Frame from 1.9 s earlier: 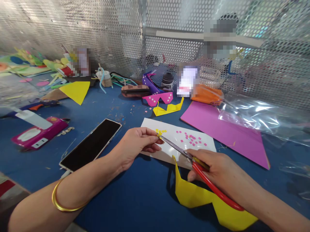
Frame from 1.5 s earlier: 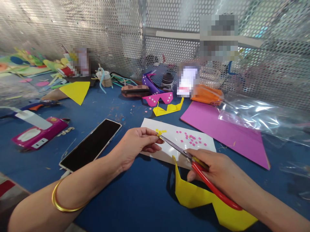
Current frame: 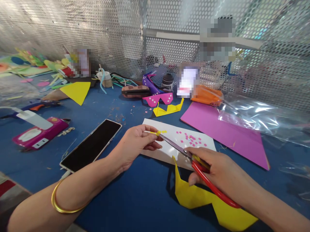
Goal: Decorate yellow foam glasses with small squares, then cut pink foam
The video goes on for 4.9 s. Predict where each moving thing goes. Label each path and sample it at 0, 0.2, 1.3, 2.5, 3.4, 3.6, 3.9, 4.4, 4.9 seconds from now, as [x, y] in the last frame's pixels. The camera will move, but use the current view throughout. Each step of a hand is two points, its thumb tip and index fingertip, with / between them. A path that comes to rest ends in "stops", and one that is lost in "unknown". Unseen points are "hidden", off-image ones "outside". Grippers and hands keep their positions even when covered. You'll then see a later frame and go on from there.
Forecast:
left hand: [160, 135]/[158, 132] [161, 137]/[159, 134] [162, 135]/[161, 138] [160, 136]/[160, 137] [160, 134]/[156, 132] [160, 135]/[157, 133] [160, 137]/[158, 134] stops
right hand: [187, 172]/[183, 160] [189, 168]/[182, 160] [186, 170]/[185, 160] [186, 169]/[186, 158] [185, 172]/[188, 168] [189, 172]/[188, 171] stops

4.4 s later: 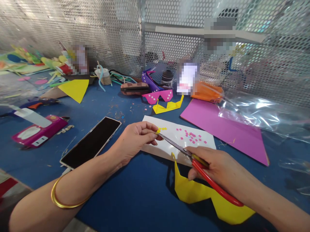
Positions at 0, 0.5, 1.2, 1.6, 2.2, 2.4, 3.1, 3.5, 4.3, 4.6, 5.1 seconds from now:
scissors with red and yellow handles: [195, 159] [194, 159] [219, 139] [259, 164] [237, 160] [240, 159] [245, 165] [245, 162] [237, 161] [241, 165] [241, 165]
large yellow foam glasses: [209, 193] [209, 193] [209, 193] [209, 193] [209, 193] [209, 193] [209, 193] [217, 199] [169, 181] [176, 185] [184, 191]
yellow hot glue gun: hidden hidden outside outside outside outside outside outside outside outside [304, 159]
thin yellow foam strip: [158, 131] [158, 132] [151, 122] hidden hidden hidden hidden hidden hidden hidden hidden
left hand: [160, 134]/[159, 132] [160, 134]/[159, 130] [153, 125]/[153, 123] [152, 122]/[149, 121] [217, 133]/[215, 133] [244, 124]/[234, 120] [240, 154]/[231, 152] [210, 197]/[202, 194] [167, 180]/[171, 174] [179, 188]/[178, 182] [198, 195]/[191, 199]
right hand: [191, 167]/[187, 167] [190, 166]/[188, 167] [204, 146]/[206, 129] [247, 167]/[251, 154] [235, 170]/[243, 164] [238, 169]/[248, 166] [247, 171]/[254, 166] [245, 170]/[252, 168] [246, 171]/[245, 167] outside outside

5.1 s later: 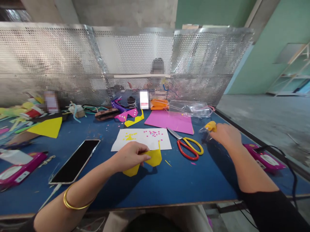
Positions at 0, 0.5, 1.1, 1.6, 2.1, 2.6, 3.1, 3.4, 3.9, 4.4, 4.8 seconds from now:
large yellow foam glasses: [144, 159] [138, 149] [134, 157] stops
yellow hot glue gun: [212, 127] [206, 122] [181, 153] [177, 158] stops
left hand: [150, 157]/[148, 162] [144, 137]/[145, 137] [144, 141]/[146, 143] [146, 141]/[147, 144] [146, 142]/[148, 145] stops
right hand: [212, 131]/[216, 131] [194, 126]/[190, 124] [164, 151]/[161, 146] [161, 154]/[162, 153] [161, 155]/[163, 153] [161, 155]/[163, 152] [161, 154]/[164, 151] stops

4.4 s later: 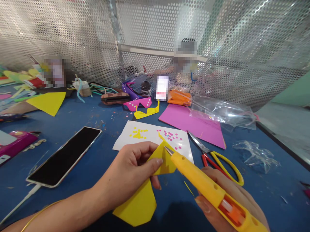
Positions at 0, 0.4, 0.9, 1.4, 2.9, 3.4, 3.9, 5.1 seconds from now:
large yellow foam glasses: [146, 182] [146, 181] [146, 181] [146, 181] [146, 181] [145, 183] [139, 169] [134, 161]
yellow hot glue gun: [210, 189] [209, 189] [209, 189] [209, 189] [210, 190] [240, 181] hidden [275, 160]
left hand: [168, 159]/[169, 164] [168, 159]/[169, 164] [169, 158]/[170, 161] [169, 158]/[169, 164] [169, 157]/[167, 162] [168, 162]/[167, 165] [159, 147]/[157, 142] [153, 139]/[151, 132]
right hand: [202, 197]/[202, 189] [203, 197]/[203, 191] [202, 196]/[203, 190] [200, 196]/[201, 188] [200, 195]/[198, 183] [221, 192]/[207, 173] unknown

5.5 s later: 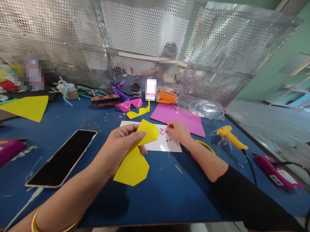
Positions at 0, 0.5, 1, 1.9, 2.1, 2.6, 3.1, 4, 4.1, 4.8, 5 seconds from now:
large yellow foam glasses: [136, 152] [136, 151] [136, 151] [142, 158] [142, 158] [143, 160] [143, 160] [143, 161] [143, 161] [144, 162] [144, 164]
left hand: [148, 132]/[148, 129] [148, 132]/[147, 128] [149, 132]/[147, 128] [157, 139]/[154, 136] [155, 139]/[146, 130] [156, 143]/[151, 142] [156, 141]/[154, 144] [156, 140]/[155, 145] [156, 141]/[155, 145] [159, 142]/[151, 136] [160, 145]/[155, 138]

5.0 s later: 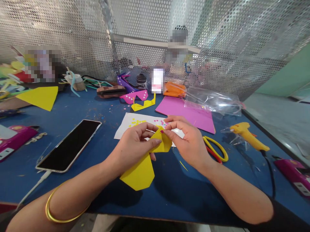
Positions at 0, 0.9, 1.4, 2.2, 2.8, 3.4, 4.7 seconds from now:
large yellow foam glasses: [146, 157] [146, 157] [146, 158] [140, 158] [138, 160] [138, 159] [143, 149]
small pink foam square: [162, 131] [162, 131] [162, 131] [156, 130] [155, 131] [155, 131] [155, 121]
left hand: [163, 138]/[159, 131] [164, 140]/[160, 136] [164, 140]/[160, 135] [158, 131]/[156, 135] [159, 133]/[156, 135] [158, 132]/[155, 134] [157, 129]/[154, 132]
right hand: [166, 130]/[166, 132] [166, 130]/[167, 134] [168, 129]/[168, 131] [163, 135]/[164, 129] [162, 137]/[163, 130] [162, 137]/[163, 130] [245, 127]/[250, 127]

